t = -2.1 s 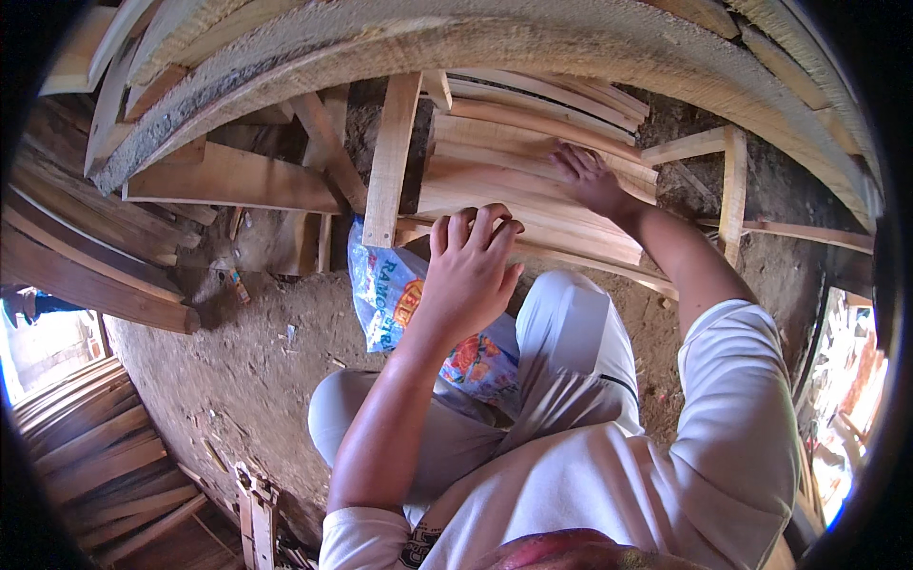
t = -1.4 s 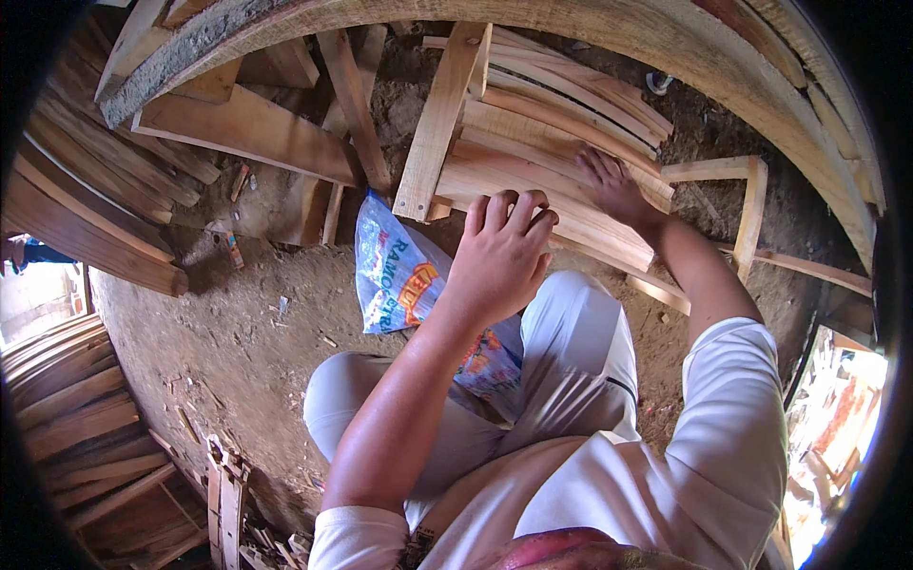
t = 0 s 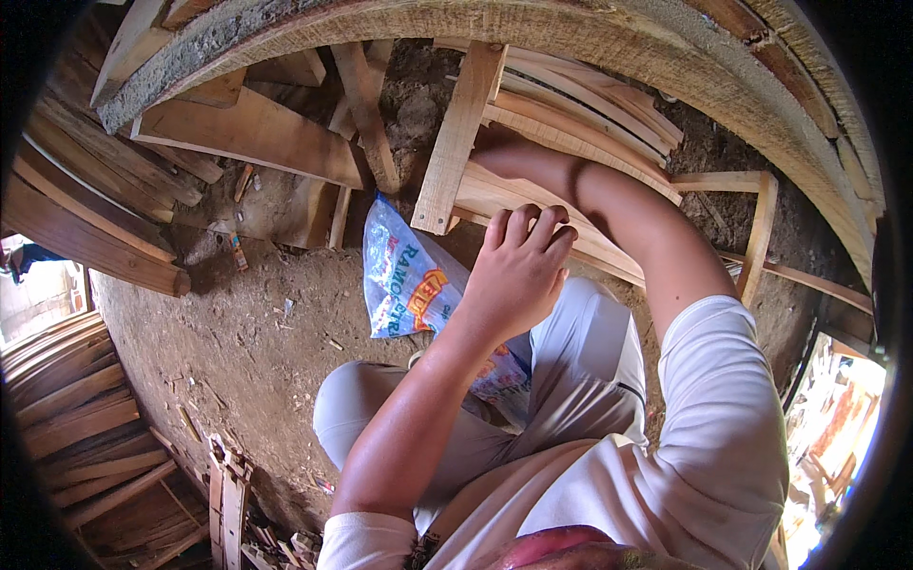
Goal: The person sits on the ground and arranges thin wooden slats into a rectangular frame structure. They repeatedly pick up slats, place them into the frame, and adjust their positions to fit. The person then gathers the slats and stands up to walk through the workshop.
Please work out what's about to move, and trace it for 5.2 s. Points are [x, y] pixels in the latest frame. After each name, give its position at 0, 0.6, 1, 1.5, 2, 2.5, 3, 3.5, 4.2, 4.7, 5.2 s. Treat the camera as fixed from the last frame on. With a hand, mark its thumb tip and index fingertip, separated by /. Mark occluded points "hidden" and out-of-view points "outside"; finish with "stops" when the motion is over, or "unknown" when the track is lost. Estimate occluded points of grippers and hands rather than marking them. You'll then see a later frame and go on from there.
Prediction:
thin wooden slat: hidden hidden hidden [565, 178] [639, 173] [590, 96] [481, 108] [529, 125] [620, 170] [561, 194] [563, 192]
right hand: [456, 154]/[448, 142] [443, 157]/[440, 144] [452, 155]/[443, 143] [468, 162]/[464, 151] [561, 64]/[565, 62] [584, 59]/[593, 55] [567, 60]/[577, 53] [584, 65]/[595, 57] [648, 197]/[651, 182] [591, 214]/[591, 204] [603, 213]/[599, 204]

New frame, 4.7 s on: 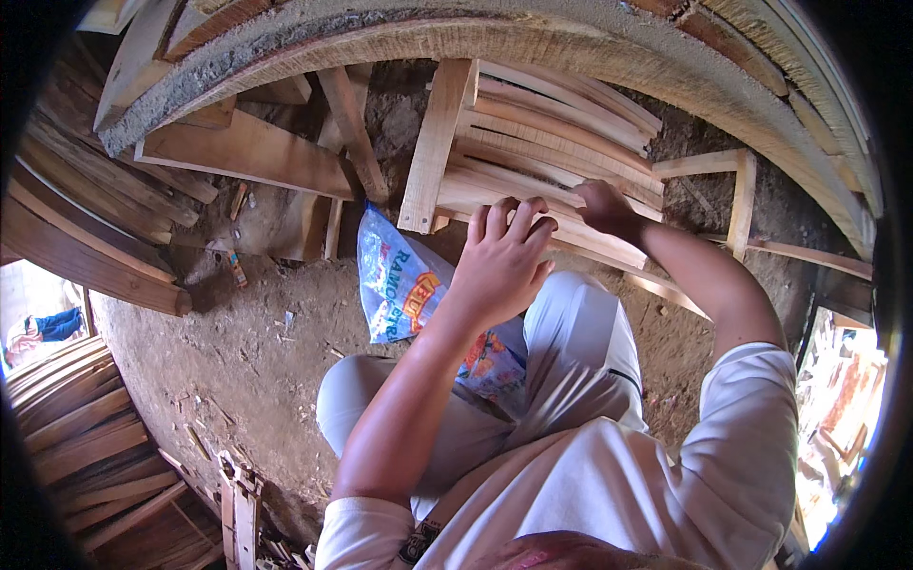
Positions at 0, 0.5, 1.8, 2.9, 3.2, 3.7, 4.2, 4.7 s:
bunch of thin pale wooden slats: [549, 182] [549, 182] [549, 182] [543, 191] [554, 183] [556, 190] [556, 190] [552, 203]
right hand: [579, 209]/[579, 199] [592, 207]/[588, 198] [585, 212]/[591, 197] [582, 176]/[576, 148] [605, 171]/[621, 164] [709, 283]/[705, 280] [659, 226]/[657, 219] [659, 222]/[658, 220]

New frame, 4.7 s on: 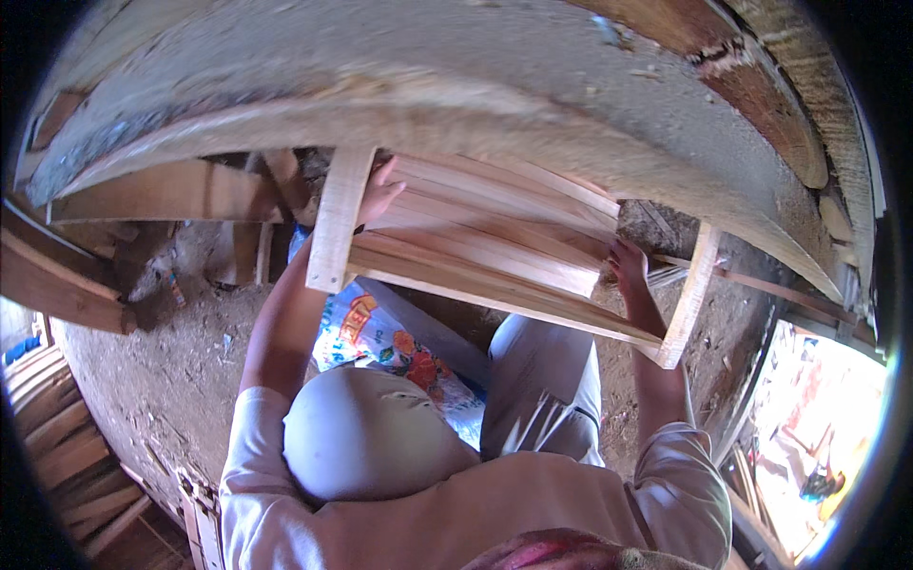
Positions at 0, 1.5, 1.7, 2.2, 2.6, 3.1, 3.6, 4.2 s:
bunch of thin pale wooden slats: [496, 221] [487, 229] [485, 230] [485, 237] [481, 238] [487, 234] [486, 232] [486, 245]
left hand: [403, 183]/[394, 163] [396, 196]/[385, 170] [394, 193]/[381, 173] [390, 185]/[385, 164] [378, 194]/[363, 170] [390, 204]/[370, 187] [385, 195]/[362, 181] [397, 182]/[379, 162]
right hand: [611, 241]/[611, 239] [605, 241]/[605, 240] [605, 240]/[606, 238] [598, 240]/[601, 244] [592, 245]/[597, 246] [584, 262]/[594, 266] [605, 237]/[609, 243] [613, 238]/[620, 227]

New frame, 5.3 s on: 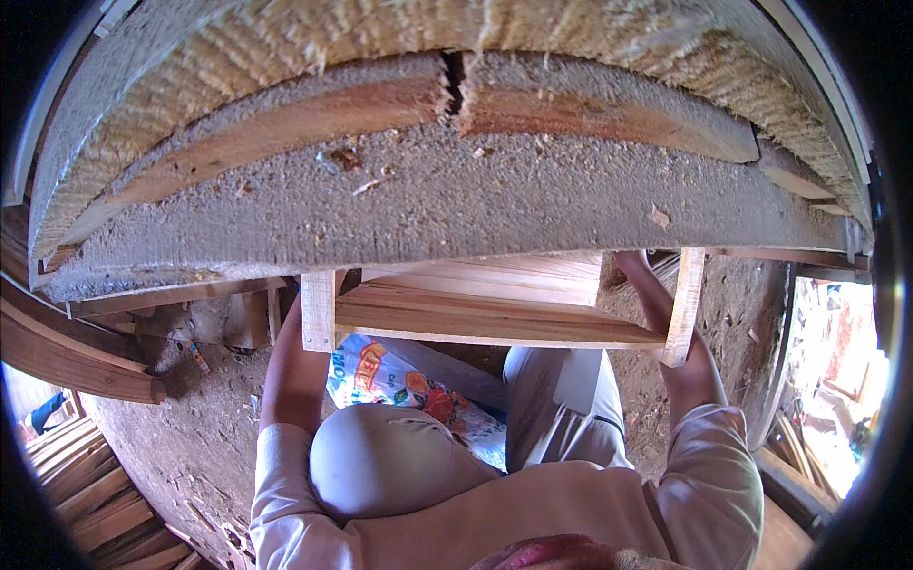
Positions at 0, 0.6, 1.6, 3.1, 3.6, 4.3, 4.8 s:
bunch of thin pale wooden slats: [482, 274] [489, 264] [478, 259] [484, 257] [464, 259] [457, 263] [486, 279]
left hand: [373, 233]/[359, 215] [381, 224]/[369, 206] [395, 232]/[383, 211] [395, 220]/[373, 196] [398, 229]/[387, 211] [404, 240]/[404, 202] [293, 323]/[280, 286]
right hand: [602, 235]/[613, 216] [597, 236]/[606, 227] [604, 249]/[590, 217] [610, 249]/[597, 213] [601, 246]/[583, 209] [596, 246]/[564, 219] [582, 251]/[551, 228]

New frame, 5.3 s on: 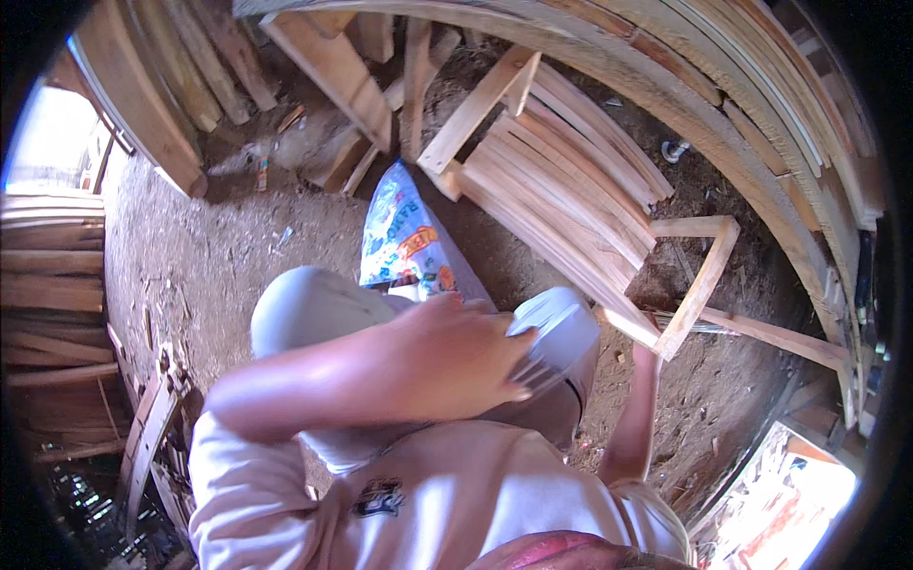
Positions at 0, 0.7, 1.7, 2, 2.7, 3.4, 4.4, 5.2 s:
left hand: [518, 378]/[525, 323] [541, 320]/[551, 283] [515, 308]/[520, 258] [513, 306]/[517, 257] [515, 309]/[523, 259] [529, 315]/[535, 265] stops
right hand: [652, 329]/[656, 313] [592, 189]/[597, 190] [587, 186]/[594, 169] [580, 188]/[586, 174] [641, 229]/[643, 227] [647, 232]/[649, 225] [644, 240]/[643, 240] [593, 212]/[596, 202]

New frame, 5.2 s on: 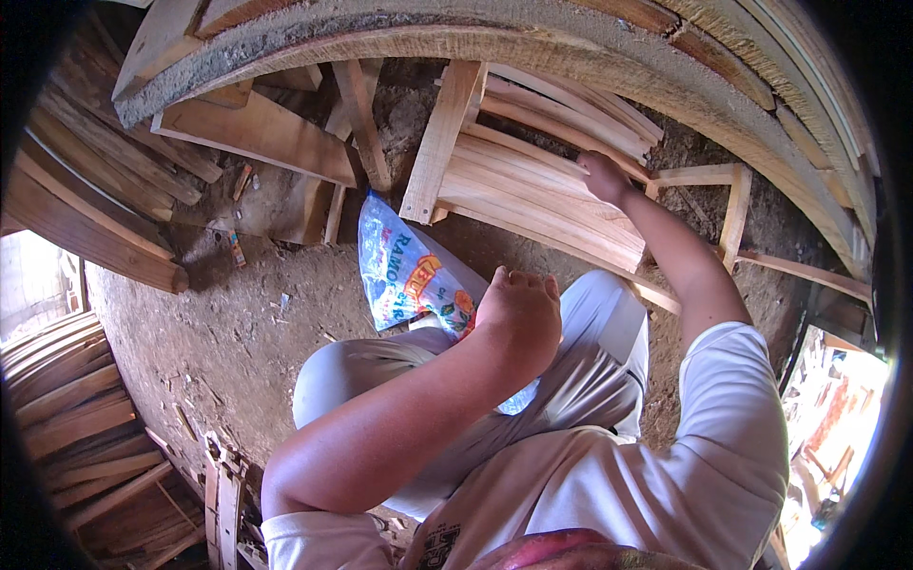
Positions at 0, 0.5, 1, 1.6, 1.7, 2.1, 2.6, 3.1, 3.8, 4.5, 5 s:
bunch of thin pale wooden slats: [545, 195] [538, 195] [539, 200] [536, 203] [535, 204] [536, 205] [537, 211] [535, 219] [530, 226] [541, 219] [532, 162]
right hand: [581, 177]/[581, 165] [569, 197]/[576, 177] [567, 202]/[568, 179] [564, 200]/[562, 182] [563, 200]/[560, 177] [550, 188]/[552, 176] [546, 199]/[551, 190] [542, 211]/[547, 200] [533, 220]/[538, 213] [540, 239]/[546, 228] [504, 169]/[512, 164]

